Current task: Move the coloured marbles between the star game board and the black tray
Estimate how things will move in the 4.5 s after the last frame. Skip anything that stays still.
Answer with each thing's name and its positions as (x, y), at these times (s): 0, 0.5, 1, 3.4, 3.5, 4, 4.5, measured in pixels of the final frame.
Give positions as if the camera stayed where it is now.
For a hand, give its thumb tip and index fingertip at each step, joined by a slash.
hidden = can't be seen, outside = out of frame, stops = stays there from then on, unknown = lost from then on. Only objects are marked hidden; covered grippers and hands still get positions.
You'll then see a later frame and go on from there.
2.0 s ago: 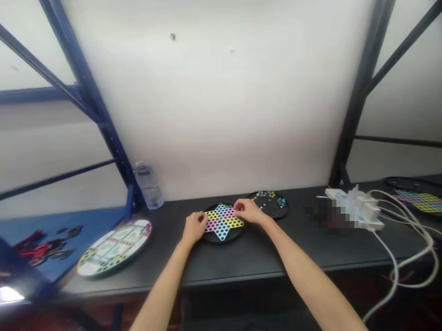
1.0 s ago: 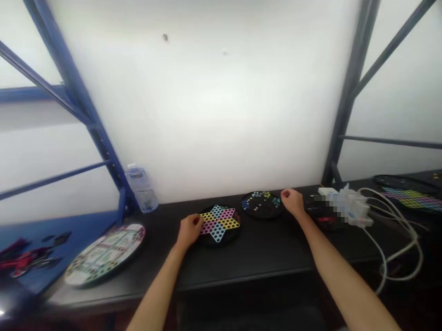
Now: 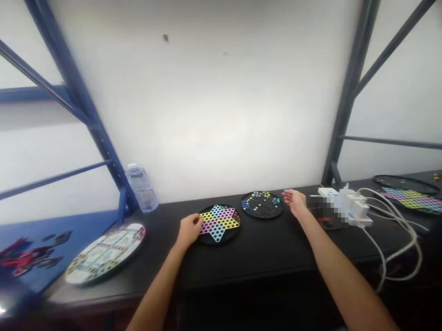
bunch of teal marbles: (287, 198) (276, 202) (276, 199) hidden (287, 195) (279, 196) (277, 198)
right hand: (288, 191)/(286, 193) (275, 200)/(278, 201) (276, 196)/(278, 197) unknown

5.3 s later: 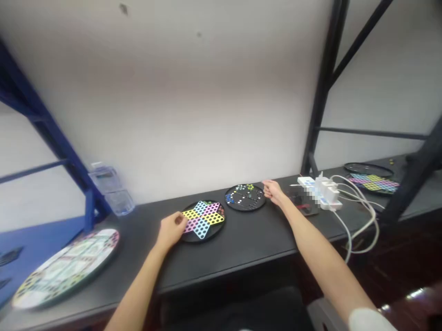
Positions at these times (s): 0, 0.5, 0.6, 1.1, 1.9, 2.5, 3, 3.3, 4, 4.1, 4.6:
bunch of teal marbles: (266, 191) hidden hidden hidden (265, 191) (213, 207) hidden hidden hidden hidden hidden
right hand: (262, 182)/(264, 185) (257, 180)/(260, 189) (252, 183)/(254, 190) (246, 193)/(247, 192) (265, 177)/(268, 184) (210, 194)/(215, 204) (197, 214)/(200, 223) (198, 211)/(201, 219) (201, 210)/(202, 219) (201, 209)/(203, 219) (205, 205)/(206, 217)

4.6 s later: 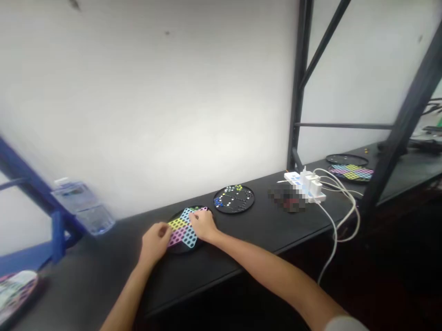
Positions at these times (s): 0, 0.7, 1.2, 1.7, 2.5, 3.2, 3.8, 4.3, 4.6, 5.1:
bunch of teal marbles: hidden hidden hidden hidden (199, 245) (202, 240) stops
left hand: (171, 229)/(171, 229) (171, 229)/(170, 229) (170, 230)/(171, 232) (169, 233)/(170, 235) (170, 232)/(170, 236) (170, 233)/(171, 235) (169, 232)/(171, 235) (167, 232)/(169, 232) (165, 231)/(168, 228) (163, 231)/(166, 228)
right hand: (191, 214)/(193, 227) (187, 213)/(191, 225) (187, 212)/(192, 223) (184, 216)/(192, 230) (185, 223)/(194, 232) (200, 225)/(198, 223) (202, 226)/(202, 225) (206, 216)/(206, 218) (219, 216)/(219, 215) (227, 217)/(225, 216)

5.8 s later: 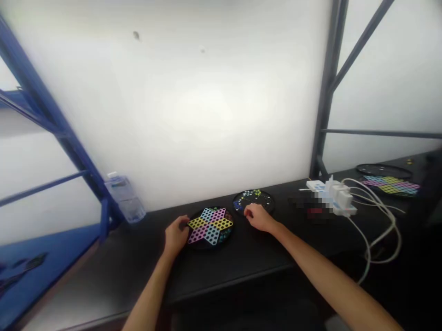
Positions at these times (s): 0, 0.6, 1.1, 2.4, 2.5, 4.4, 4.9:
bunch of teal marbles: (224, 234) (226, 237) hidden (232, 219) stops
left hand: (185, 228)/(190, 220) (184, 239)/(191, 235) unknown
right hand: (250, 216)/(246, 216) (259, 219)/(254, 219) (250, 211)/(249, 208) (246, 213)/(245, 210) (246, 209)/(246, 208) (244, 199)/(247, 202) (245, 195)/(243, 199)

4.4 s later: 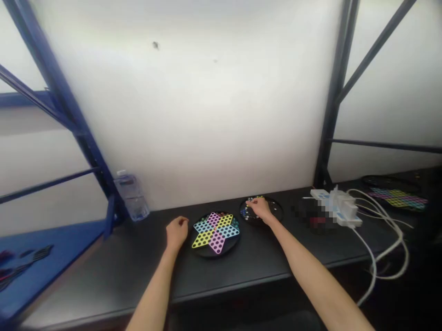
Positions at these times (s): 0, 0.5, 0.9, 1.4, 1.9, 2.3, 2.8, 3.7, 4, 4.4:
bunch of dark blue marbles: (248, 207) (250, 208) (255, 208) (244, 212) (254, 208) (256, 202) (245, 210) hidden hidden hidden
right hand: (248, 203)/(251, 207) (249, 199)/(247, 203) (251, 195)/(256, 202) (242, 214)/(246, 213) (251, 200)/(251, 205) (253, 193)/(254, 202) (246, 211)/(244, 210) unknown

